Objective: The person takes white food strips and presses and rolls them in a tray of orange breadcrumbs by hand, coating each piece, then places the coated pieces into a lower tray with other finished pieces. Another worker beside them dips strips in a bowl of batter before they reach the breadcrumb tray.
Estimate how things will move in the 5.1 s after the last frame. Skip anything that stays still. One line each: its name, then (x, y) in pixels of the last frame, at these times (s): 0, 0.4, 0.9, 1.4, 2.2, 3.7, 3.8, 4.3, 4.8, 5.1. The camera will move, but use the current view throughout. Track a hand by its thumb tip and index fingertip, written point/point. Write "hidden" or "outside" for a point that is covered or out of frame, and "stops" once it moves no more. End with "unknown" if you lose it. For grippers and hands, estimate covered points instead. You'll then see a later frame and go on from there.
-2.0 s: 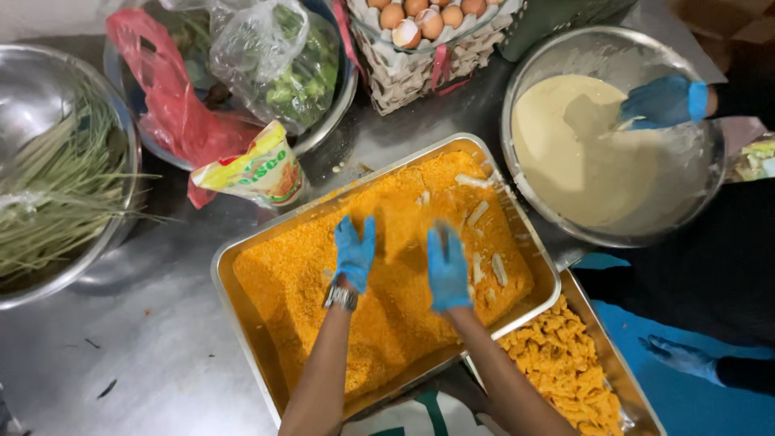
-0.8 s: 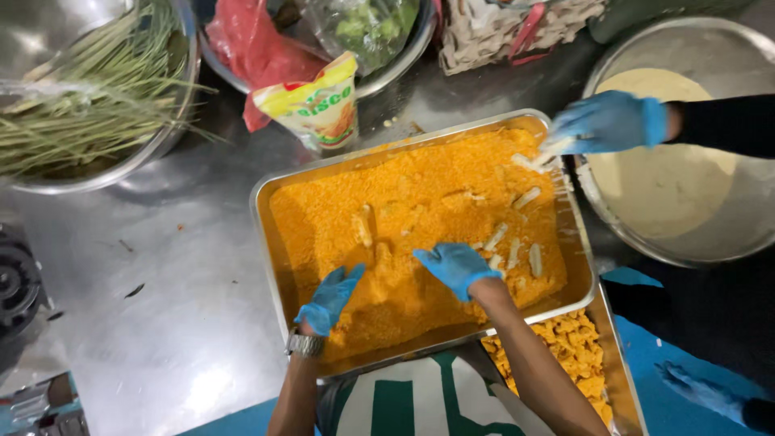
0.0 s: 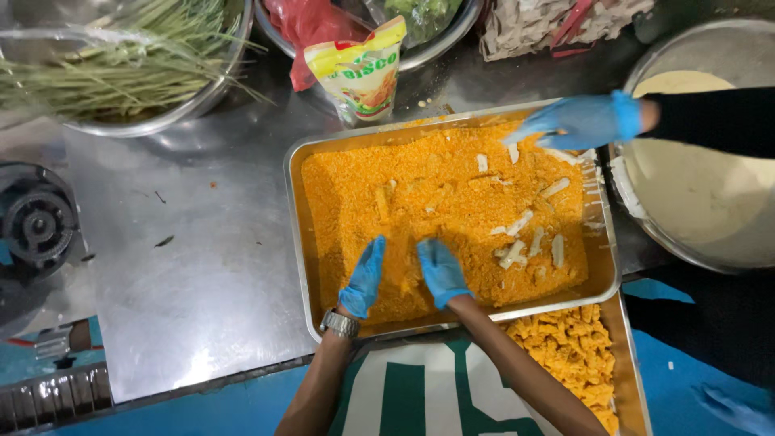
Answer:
crumb-coated food strip: (404, 257) (415, 255) (428, 253) (465, 269) (425, 267) hidden hidden hidden hidden hidden
crumb-coated food strip: (383, 202) (383, 202) (383, 202) (383, 202) (383, 202) (370, 241) (373, 245) hidden hidden hidden
handful of breaded strips: hidden hidden hidden hidden hidden hidden hidden hidden (399, 266) (399, 246)
left hand: (384, 250)/(385, 231) (368, 248)/(359, 242) (386, 246)/(369, 237) (413, 223)/(386, 205) (411, 221)/(400, 199) (368, 249)/(369, 235) (364, 253)/(368, 238) (363, 239)/(353, 230) (347, 236)/(368, 223) (357, 181)/(338, 172)
right hand: (419, 241)/(422, 237) (438, 243)/(441, 235) (423, 261)/(424, 256) (454, 278)/(456, 258) (415, 274)/(421, 259) (498, 293)/(502, 283) (445, 267)/(458, 253) (409, 244)/(416, 238) (415, 233)/(392, 237) (424, 238)/(441, 231)

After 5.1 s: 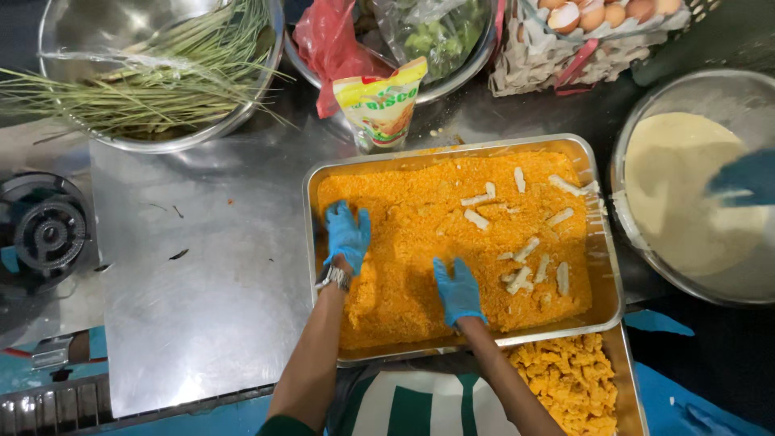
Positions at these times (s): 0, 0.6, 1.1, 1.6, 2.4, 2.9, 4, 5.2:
handful of breaded strips: (406, 268) (407, 232) (412, 280) (424, 257) (424, 254) (416, 263) hidden hidden
left hand: (368, 203)/(350, 193) (402, 205)/(405, 198) (398, 259)/(398, 238) (412, 256)/(413, 244) (411, 262)/(413, 248) (406, 261)/(409, 252) (401, 299)/(387, 277) (382, 247)/(372, 218)
right hand: (430, 260)/(447, 254) (422, 215)/(421, 217) (438, 266)/(441, 261) (424, 271)/(427, 251) (422, 271)/(423, 255) (417, 269)/(417, 260) (425, 262)/(423, 251) (398, 250)/(428, 220)

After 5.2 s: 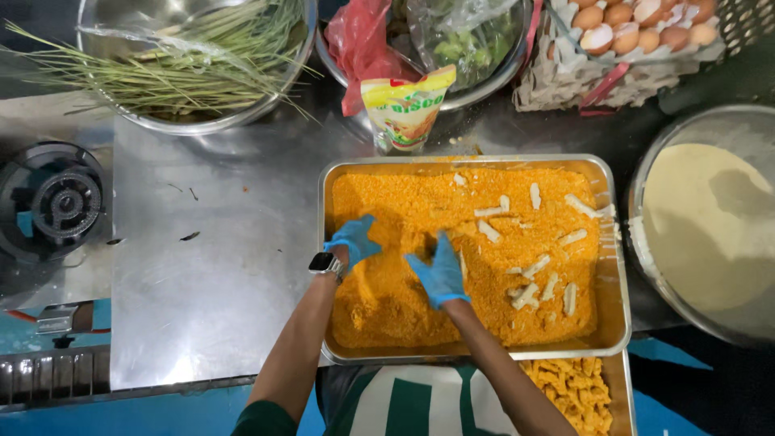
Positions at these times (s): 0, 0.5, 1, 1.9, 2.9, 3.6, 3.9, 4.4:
left hand: (390, 249)/(383, 219) (383, 252)/(383, 226) (385, 251)/(383, 229) (362, 290)/(366, 267) (277, 285)/(297, 264) (340, 284)/(338, 264) (362, 312)/(367, 288) (331, 281)/(338, 264)
right hand: (406, 254)/(438, 227) (393, 279)/(410, 245) (398, 277)/(407, 255) (453, 244)/(417, 243) outside (417, 288)/(420, 281) (415, 289)/(417, 280) (377, 292)/(389, 274)

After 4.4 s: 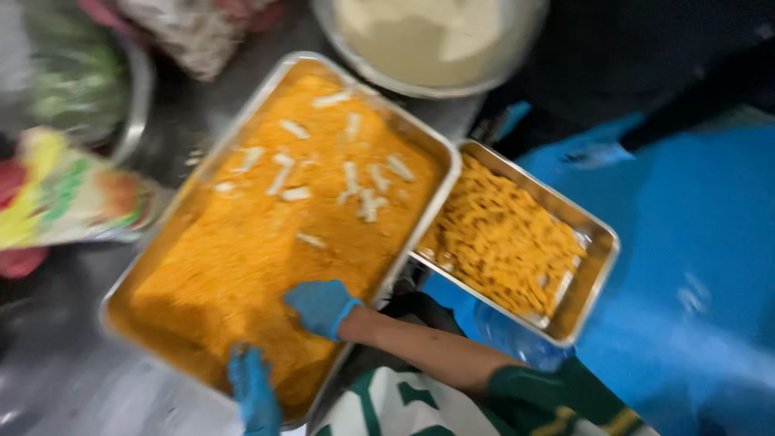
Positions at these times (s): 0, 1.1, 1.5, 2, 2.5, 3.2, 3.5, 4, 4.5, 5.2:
crumb-coated food strip: hidden hidden hidden hidden (320, 276) (321, 280) (337, 244) hidden hidden hidden
left hand: (259, 359)/(249, 342) (276, 290)/(249, 296) (313, 294)/(281, 295) (312, 298)/(287, 278) (315, 300)/(293, 287) (301, 288)/(281, 284) (299, 244)/(247, 243) (324, 287)/(304, 268) (315, 263)/(290, 260) (290, 285)/(277, 269)
right hand: (295, 323)/(290, 300) (516, 244)/(533, 237) (403, 247)/(397, 229) (320, 255)/(323, 238) (315, 253)/(315, 249) (298, 266)/(295, 268) (337, 246)/(333, 246) (508, 204)/(514, 195) (351, 238)/(355, 229) (302, 266)/(308, 251)

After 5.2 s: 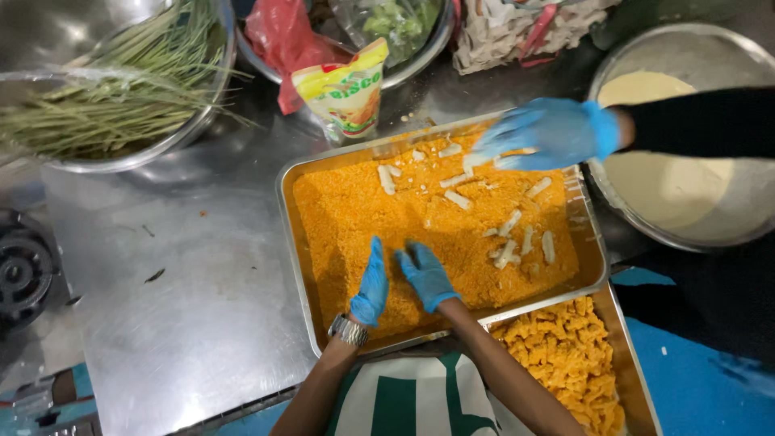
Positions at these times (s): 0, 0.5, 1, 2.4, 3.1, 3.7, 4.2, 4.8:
battered white food strip: hidden (454, 252) (457, 284) hidden hidden hidden hidden hidden
battered white food strip: (458, 200) (458, 200) hidden hidden (406, 250) (473, 265) hidden hidden
battered white food strip: (386, 179) (386, 179) (386, 179) (386, 179) (386, 179) hidden hidden (404, 264)
left hand: (382, 254)/(381, 235) (386, 230)/(379, 220) (443, 238)/(438, 209) (379, 262)/(360, 244) (370, 254)/(367, 246) (369, 168)/(366, 163) (393, 175)/(380, 169) (372, 248)/(380, 237)
right hand: (403, 249)/(412, 242) (439, 262)/(438, 251) (445, 296)/(449, 286) (434, 249)/(446, 240) (396, 263)/(403, 249) (458, 273)/(453, 270) (597, 354)/(617, 358) (425, 254)/(430, 248)

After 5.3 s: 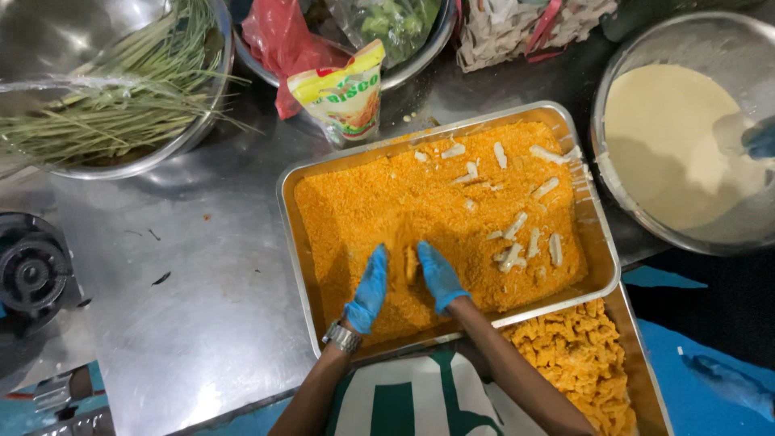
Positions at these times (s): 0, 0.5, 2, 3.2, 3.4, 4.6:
left hand: (367, 250)/(381, 234) (362, 252)/(378, 237) (429, 177)/(419, 174) (370, 266)/(379, 244) (387, 260)/(385, 243) (348, 249)/(353, 237)
right hand: (421, 244)/(425, 240) (426, 239)/(433, 237) (578, 347)/(599, 347) (423, 244)/(423, 238) (421, 244)/(423, 238) (397, 267)/(400, 247)

